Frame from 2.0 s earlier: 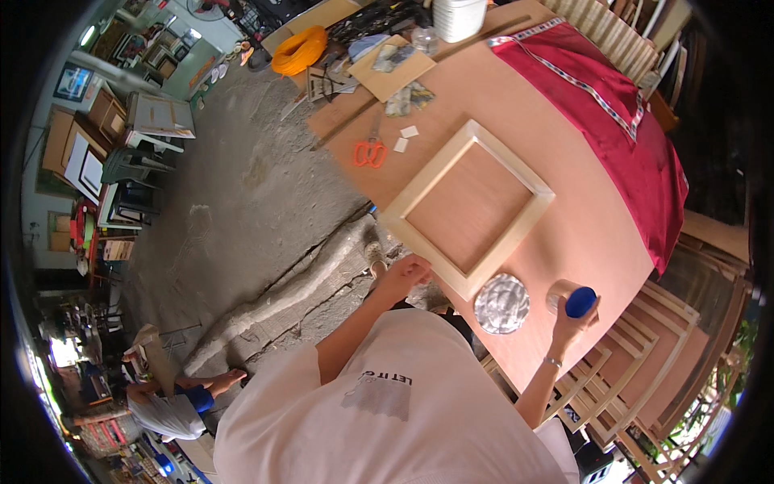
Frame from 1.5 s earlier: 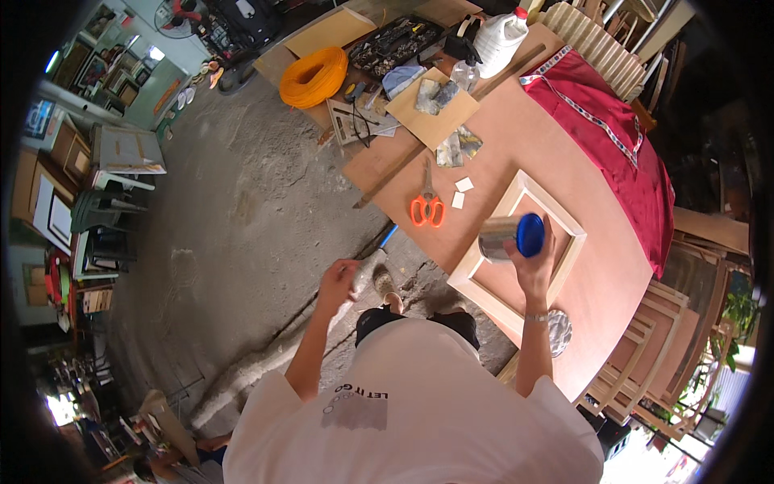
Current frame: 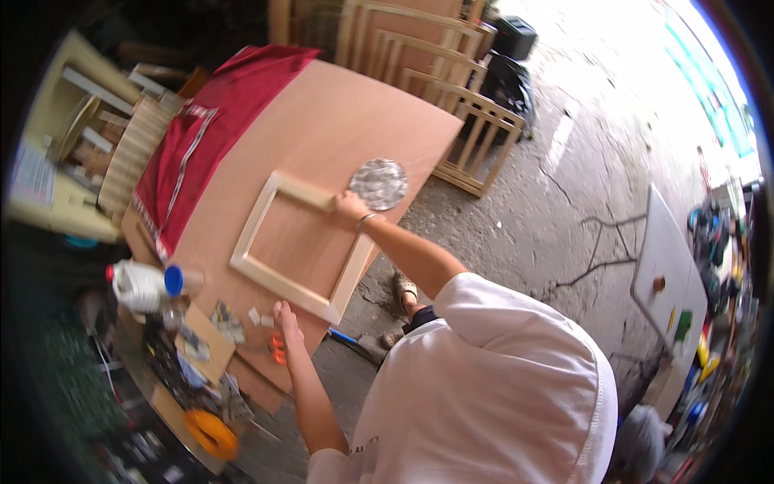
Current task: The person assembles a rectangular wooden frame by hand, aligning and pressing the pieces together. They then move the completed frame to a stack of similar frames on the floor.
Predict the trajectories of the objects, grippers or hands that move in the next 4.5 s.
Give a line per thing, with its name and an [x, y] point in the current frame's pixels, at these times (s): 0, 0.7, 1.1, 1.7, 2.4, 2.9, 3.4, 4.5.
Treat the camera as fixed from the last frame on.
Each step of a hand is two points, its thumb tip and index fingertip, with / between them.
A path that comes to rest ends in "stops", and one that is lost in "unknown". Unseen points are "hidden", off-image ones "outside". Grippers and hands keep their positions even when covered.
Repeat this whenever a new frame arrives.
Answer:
small wide-bordered wooden frame: [305, 246] [361, 187] [541, 207] [573, 246] [579, 281] [573, 285] [587, 276] [585, 280]
large thin wooden frame: [474, 140] [474, 140] [474, 140] [474, 140] [474, 140] [474, 140] [474, 140] [474, 160]
left hand: [283, 299]/[283, 298] [291, 234]/[293, 233] [454, 192]/[452, 191] [559, 207]/[554, 202] [498, 232]/[490, 241] unknown
right hand: [333, 210]/[341, 196] [443, 188]/[439, 181] [632, 222]/[641, 209] [608, 262]/[608, 258] [599, 281]/[600, 281] [595, 283]/[596, 283] [595, 261]/[597, 262] [492, 134]/[492, 134]

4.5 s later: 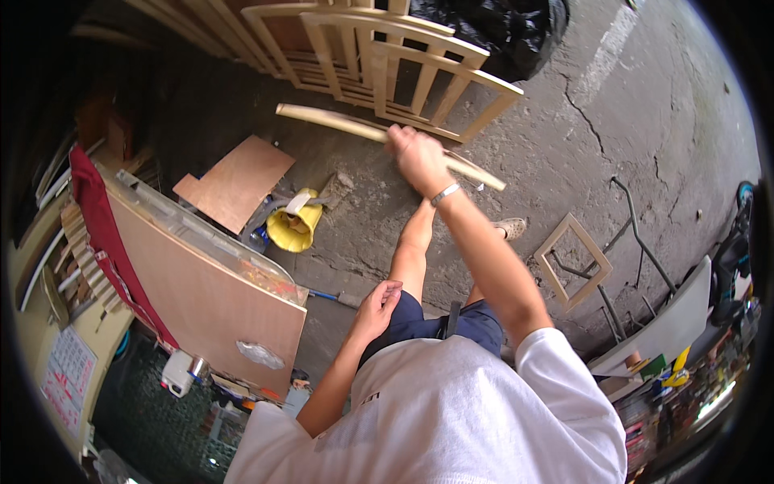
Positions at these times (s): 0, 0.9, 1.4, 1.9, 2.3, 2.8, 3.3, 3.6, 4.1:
large thin wooden frame: [393, 143] [575, 275] [582, 279] stops
medium wooden frame: [441, 94] [435, 96] [422, 125] [521, 229] [577, 264] [570, 266] [567, 268] [572, 268] [573, 270]
left hand: [396, 290]/[398, 285] [411, 36]/[411, 52] [385, 95]/[392, 94] [499, 247]/[500, 227] [575, 293]/[569, 277] [541, 286]/[535, 279] [454, 247]/[445, 242] [452, 230]/[446, 222] [406, 260]/[406, 254]
right hand: [399, 148]/[401, 142] [593, 319]/[588, 319] [594, 318]/[589, 317] [594, 317]/[593, 317] [570, 312]/[586, 299] [575, 295]/[577, 289] [574, 300]/[577, 297] [577, 297]/[586, 298] [487, 120]/[495, 99]

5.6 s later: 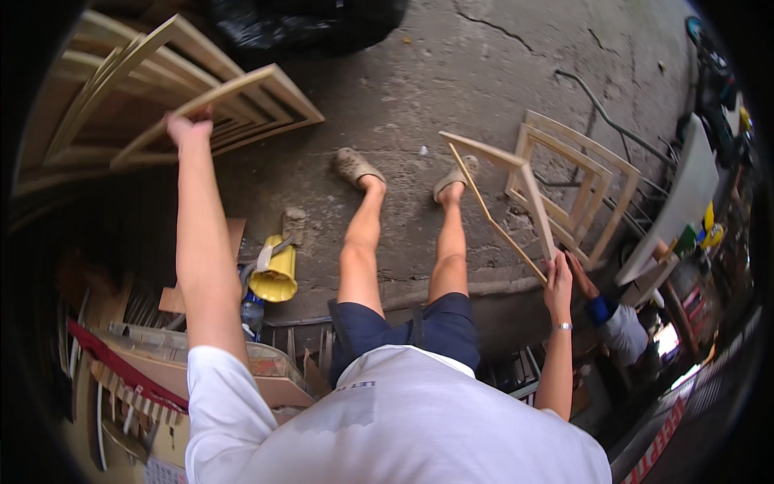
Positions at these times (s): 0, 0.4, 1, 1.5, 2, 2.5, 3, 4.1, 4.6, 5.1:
medium pale wooden frame: [502, 200] [551, 208] [554, 187] [563, 188] [567, 190] [567, 190] [567, 190] hidden hidden hidden
pale rectangular wooden frame: [218, 119] [247, 182] [513, 224] [556, 210] [563, 196] [555, 195] [550, 196] [564, 198] stops
large pale wooden frame: [145, 91] [145, 91] [145, 91] [145, 91] [145, 91] [145, 91] [145, 91] [145, 91] [180, 99] [166, 104]
left hand: [169, 113]/[185, 101] [198, 230]/[209, 222] [513, 260]/[504, 247] [577, 245]/[564, 234] [583, 237]/[571, 234] [569, 222]/[557, 227] [418, 234]/[417, 241] [392, 300]/[386, 285] [238, 359]/[228, 349] [248, 345]/[237, 335]
right hand: [552, 260]/[550, 250] [579, 246]/[574, 243] [579, 218]/[576, 212] [582, 221]/[583, 215] [586, 245]/[581, 234] [580, 238]/[578, 230] [577, 236]/[576, 229] [444, 170]/[440, 159] [147, 75]/[127, 50] [134, 88]/[130, 49]

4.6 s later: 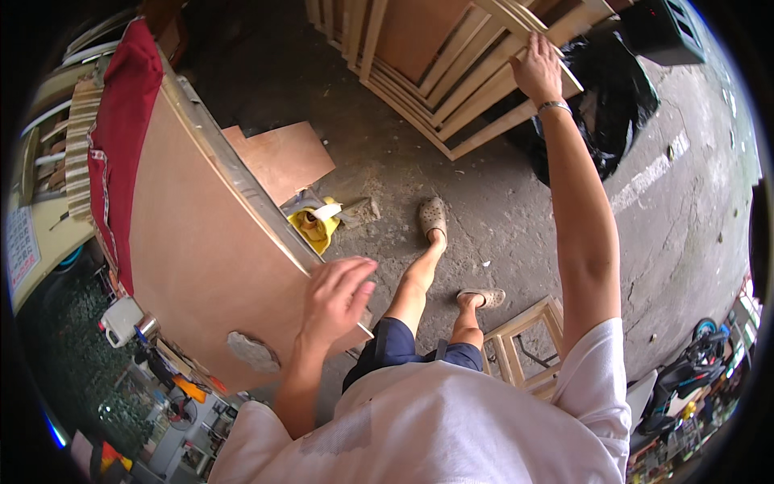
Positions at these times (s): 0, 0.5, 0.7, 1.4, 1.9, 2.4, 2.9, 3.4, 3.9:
large pale wooden frame: [466, 73] [462, 63] [438, 70] [507, 284] [545, 372] [539, 381] [535, 375] [543, 376] [543, 376]
left hand: [366, 279]/[367, 262] [375, 276]/[374, 259] [374, 273]/[372, 260] [348, 246]/[346, 240] [299, 202]/[298, 190] [286, 183]/[293, 181] [290, 184]/[297, 183] [334, 232]/[336, 225] [330, 239]/[329, 227]
right hand: [513, 56]/[532, 31] [504, 47]/[535, 36] [462, 63]/[485, 59] [534, 341]/[543, 331] [547, 418]/[542, 414] [543, 421]/[536, 419] [536, 414]/[538, 417] [537, 385]/[541, 387] [509, 183]/[520, 165]

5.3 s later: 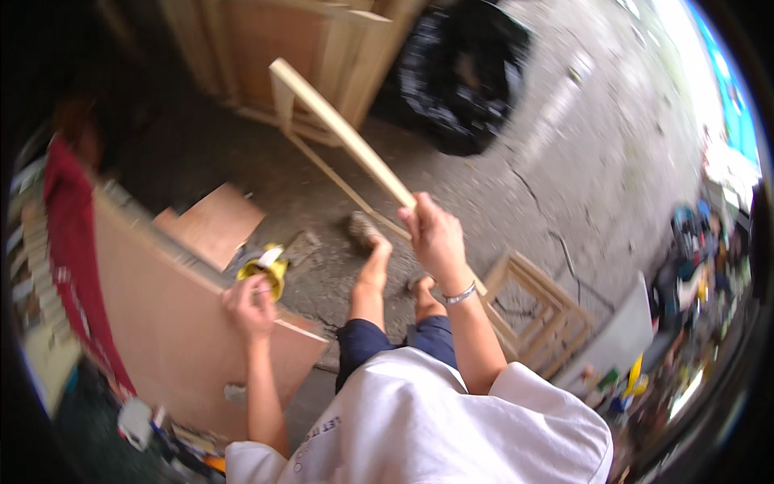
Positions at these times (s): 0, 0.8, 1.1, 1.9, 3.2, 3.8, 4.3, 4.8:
large pale wooden frame: [363, 175] [534, 308] [529, 319] stops
large pale wooden frame: hidden [300, 66] [300, 66] [300, 66] [293, 59] [330, 145] [501, 257] [512, 308]
left hand: [262, 285]/[260, 280] [223, 278]/[199, 268] [225, 276]/[203, 269] [232, 285]/[211, 278] [227, 260]/[220, 247] [220, 258]/[217, 250] [245, 276]/[244, 261] [258, 277]/[253, 265]
right hand: [399, 211]/[414, 207] [558, 346]/[552, 348] [552, 353]/[544, 356] [544, 354]/[552, 357] [282, 32]/[304, 19] [376, 197]/[389, 194] [540, 323]/[539, 322] [550, 352]/[541, 355]

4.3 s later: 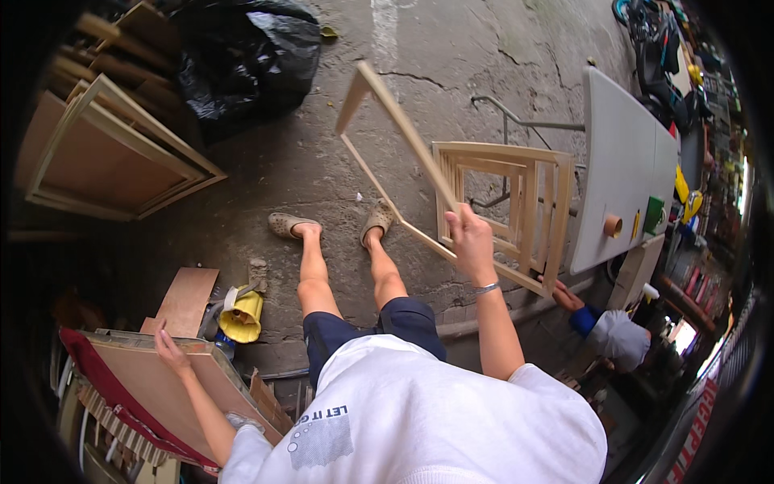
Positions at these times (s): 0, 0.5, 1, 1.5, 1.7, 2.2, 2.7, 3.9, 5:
large pale wooden frame: [405, 163] [484, 202] [499, 217] [489, 190] stops
extra-large thin wooden frame: [121, 151] [121, 151] [121, 151] [121, 151] [121, 151] [118, 147] [112, 166] [451, 190] [512, 207]
left hand: [161, 330]/[162, 321] [173, 326]/[173, 319] [174, 324]/[177, 317] [192, 322]/[193, 316] [201, 321]/[200, 315] [212, 323]/[209, 317] [212, 321]/[211, 316] [291, 296]/[288, 288] [290, 309]/[291, 307]
right hand: [448, 213]/[454, 211] [536, 231]/[531, 239] [546, 246]/[545, 250] [453, 211]/[455, 207] [272, 175]/[272, 163] [88, 122]/[76, 102] [64, 177]/[68, 148] [531, 287]/[526, 281] [573, 254]/[577, 254]

